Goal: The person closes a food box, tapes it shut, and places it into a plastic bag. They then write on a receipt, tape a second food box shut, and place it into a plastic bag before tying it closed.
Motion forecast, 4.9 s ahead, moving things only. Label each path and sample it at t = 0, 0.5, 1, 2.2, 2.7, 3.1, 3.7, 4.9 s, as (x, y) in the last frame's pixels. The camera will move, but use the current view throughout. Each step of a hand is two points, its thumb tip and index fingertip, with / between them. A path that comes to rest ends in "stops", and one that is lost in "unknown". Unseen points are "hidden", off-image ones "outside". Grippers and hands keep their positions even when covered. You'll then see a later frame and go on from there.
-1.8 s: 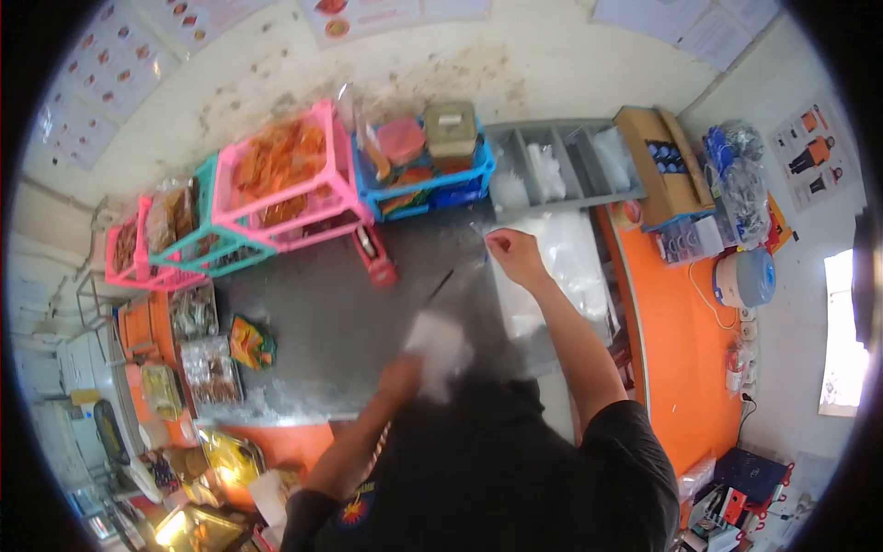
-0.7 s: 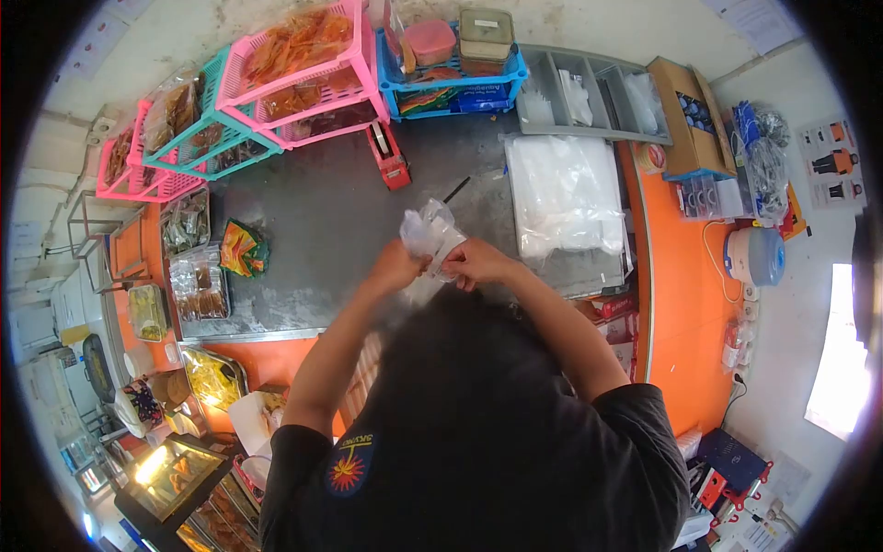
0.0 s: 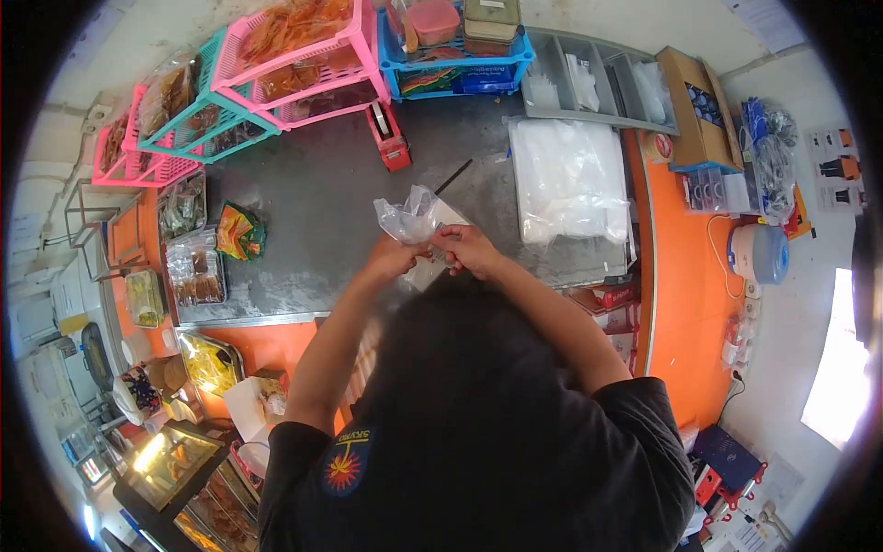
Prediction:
white food box in a clear plastic bag: (425, 233) (425, 233) (425, 233) (440, 234) (439, 239) (470, 172) (459, 131) (459, 131)
black pen: (453, 177) (453, 177) (453, 177) (453, 177) (453, 177) (453, 177) (453, 177) (408, 198)
left hand: (430, 242)/(426, 232) (429, 244)/(426, 234) (425, 241)/(426, 242) (433, 247)/(427, 233) (432, 264)/(427, 239) (459, 180)/(460, 147) (364, 316)/(338, 295) (317, 420)/(305, 423)
right hand: (433, 235)/(433, 237) (433, 236)/(434, 239) (430, 240)/(431, 241) (449, 231)/(451, 218) (447, 239)/(445, 229) (490, 162)/(490, 155) (451, 203)/(458, 205) (393, 212)/(393, 202)

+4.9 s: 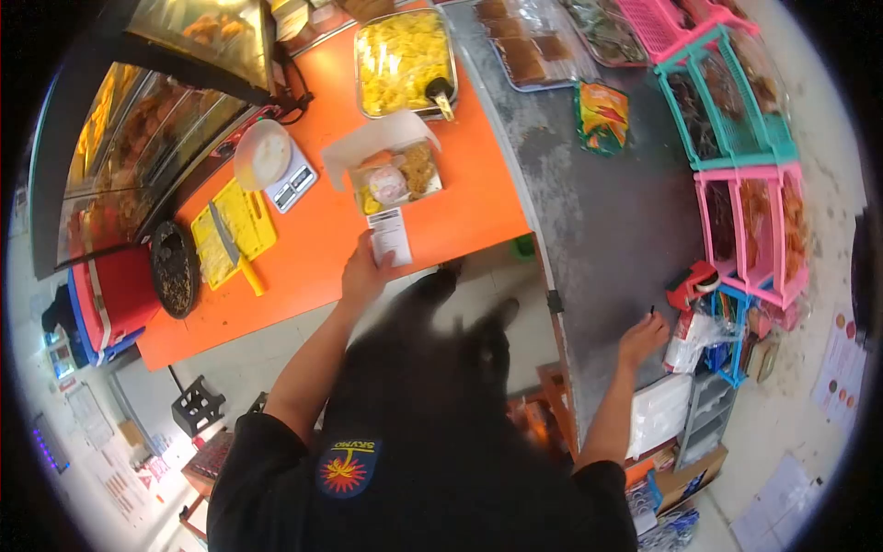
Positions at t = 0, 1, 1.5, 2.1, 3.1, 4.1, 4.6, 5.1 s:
black pen: (651, 315) (424, 241) (410, 236) (429, 235) (422, 242) (420, 244) (427, 245) (435, 244)
white printed receipt: (389, 237) (405, 229) stops
left hand: (389, 251)/(373, 229) (391, 249)/(375, 209) stops
right hand: (648, 312)/(654, 309) (407, 231)/(405, 225) (392, 232)/(392, 226) (408, 227)/(409, 223) (406, 235)/(407, 231) (406, 236)/(407, 233) (412, 237)/(414, 232) (420, 237)/(422, 232)

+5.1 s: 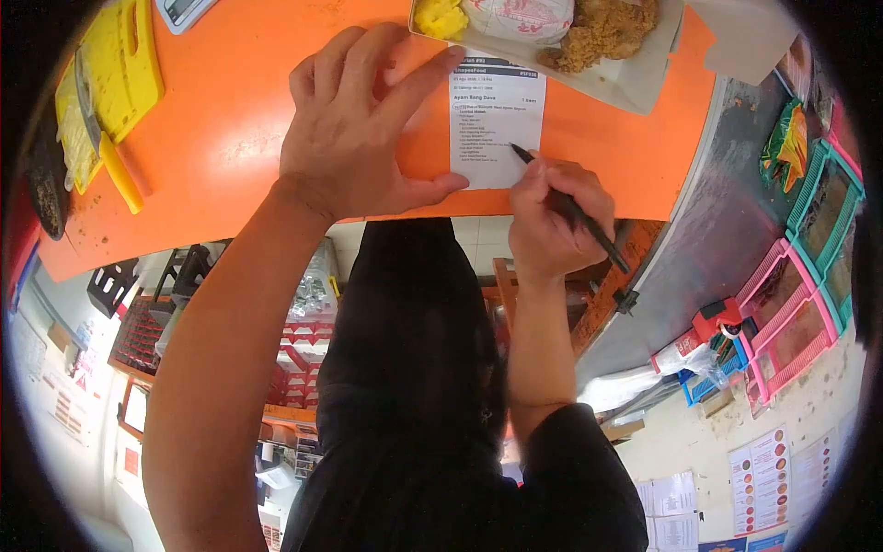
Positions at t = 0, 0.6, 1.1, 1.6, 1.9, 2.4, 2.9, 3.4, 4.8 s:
black pen: (570, 207) (547, 210) (544, 215) (549, 219) (559, 199) (648, 206) (663, 159) (672, 118) (672, 118)
red cardboard food box: (544, 34) (544, 34) (544, 34) (544, 34) (544, 34) (544, 34) (544, 34) (536, 21) (513, 66)
left hand: (441, 164)/(456, 57) (442, 167)/(464, 56) (443, 168)/(465, 56) (442, 163)/(466, 56) (441, 163)/(463, 57) (444, 165)/(460, 55) (459, 79)/outside outside (438, 135)/(556, 28)
right hand: (529, 163)/(555, 167) (503, 166)/(526, 169) (504, 169)/(522, 175) (503, 175)/(519, 184) (503, 162)/(521, 164) (612, 161)/(622, 164) (726, 93)/(781, 71) (694, 107)/(708, 55) (579, 176)/(571, 78)

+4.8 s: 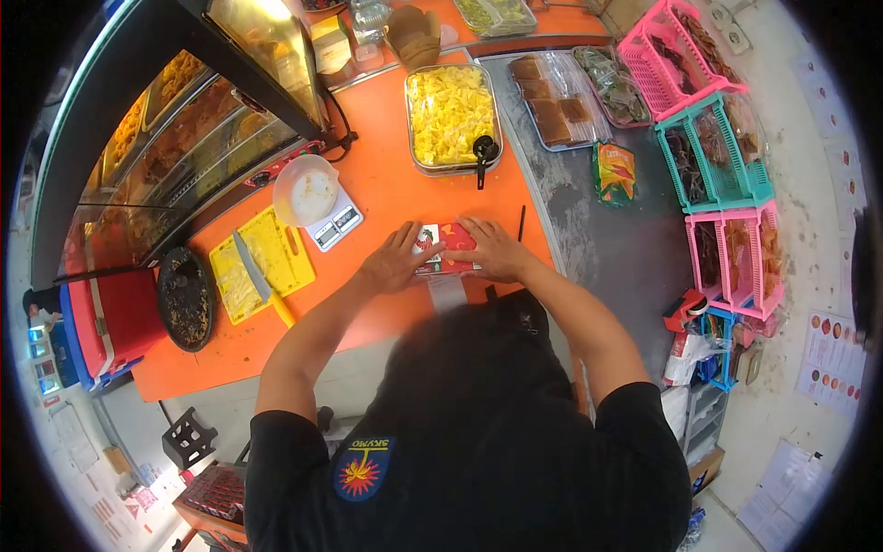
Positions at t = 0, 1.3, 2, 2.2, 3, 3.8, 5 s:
white printed receipt: (447, 291) (475, 263) (616, 340) stops
red cardboard food box: (446, 250) (436, 239) (631, 309) (631, 310) (648, 306) (636, 308) (619, 304)
left hand: (425, 276)/(439, 236) (454, 269)/(440, 229) (624, 333)/(644, 306) (623, 336)/(644, 305) (676, 318)/(683, 313) (628, 331)/(649, 308) (631, 341)/(651, 311)
right hand: (466, 271)/(445, 247) (482, 276)/(496, 261) (625, 348)/(643, 337) (646, 353)/(657, 347) (677, 327)/(672, 327) (638, 330)/(646, 328) (657, 440)/(656, 440)

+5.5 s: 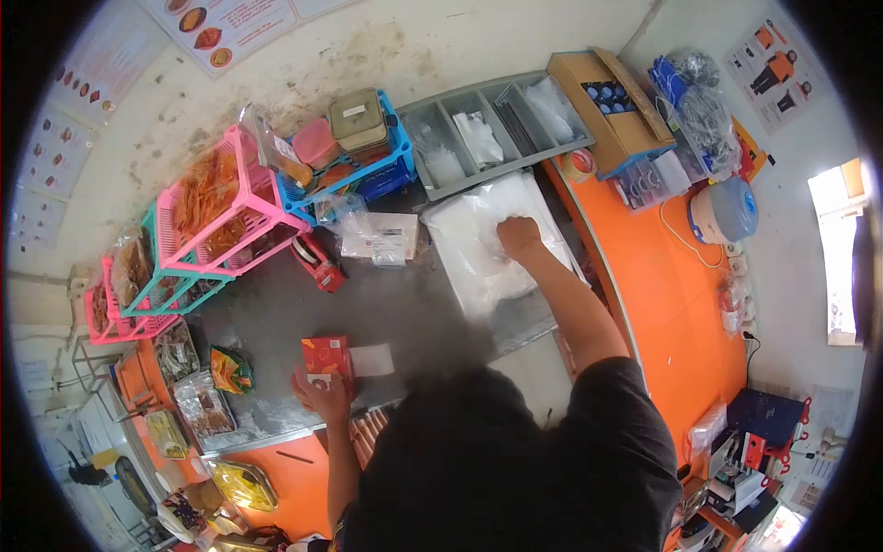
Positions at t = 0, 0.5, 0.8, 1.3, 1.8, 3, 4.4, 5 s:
clear plastic bag: (497, 241) (504, 250) (442, 362) (377, 317) (373, 348) (412, 328) (435, 306) (422, 359)
left hand: (334, 368)/(296, 362) (336, 358)/(289, 349) (449, 351)/(409, 304) (364, 320)/(399, 316) (340, 348)/(344, 320) (409, 340)/(395, 337) (354, 324)/(363, 304) (357, 369)/(365, 353)
right hand: (509, 234)/(509, 234) (519, 209)/(519, 208) (454, 319)/(454, 309) (443, 343)/(434, 345) (479, 301)/(407, 321) (401, 331)/(396, 338) (506, 283)/(515, 269) (510, 333)/(505, 335)

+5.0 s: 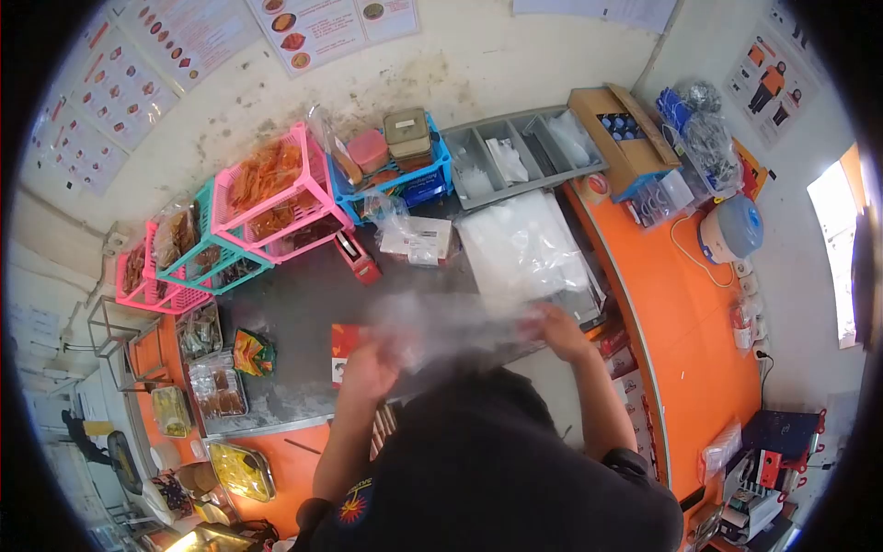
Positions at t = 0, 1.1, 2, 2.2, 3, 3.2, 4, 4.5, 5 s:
red cardboard food box: (348, 353) (348, 353) (348, 353) (348, 353) (348, 353) (348, 353) (340, 355) (266, 376) (298, 380)
clear plastic bag: (448, 331) (440, 312) (444, 307) (445, 304) (382, 328) (335, 361) (289, 416) (282, 390) (295, 380)
left hand: (389, 330)/(398, 317) (394, 316)/(400, 320) (423, 316)/(423, 312) (420, 310)/(420, 308) (322, 339)/(335, 333) (277, 388)/(290, 370) (250, 439)/(260, 426) (247, 395)/(252, 382) (261, 394)/(273, 389)
right hand: (529, 315)/(525, 318) (512, 209)/(508, 212) (520, 153)/(524, 155) (530, 146)/(530, 154) (386, 330)/(381, 324) (346, 372)/(336, 364) (357, 367)/(313, 360) (265, 397)/(255, 344) (309, 401)/(271, 374)

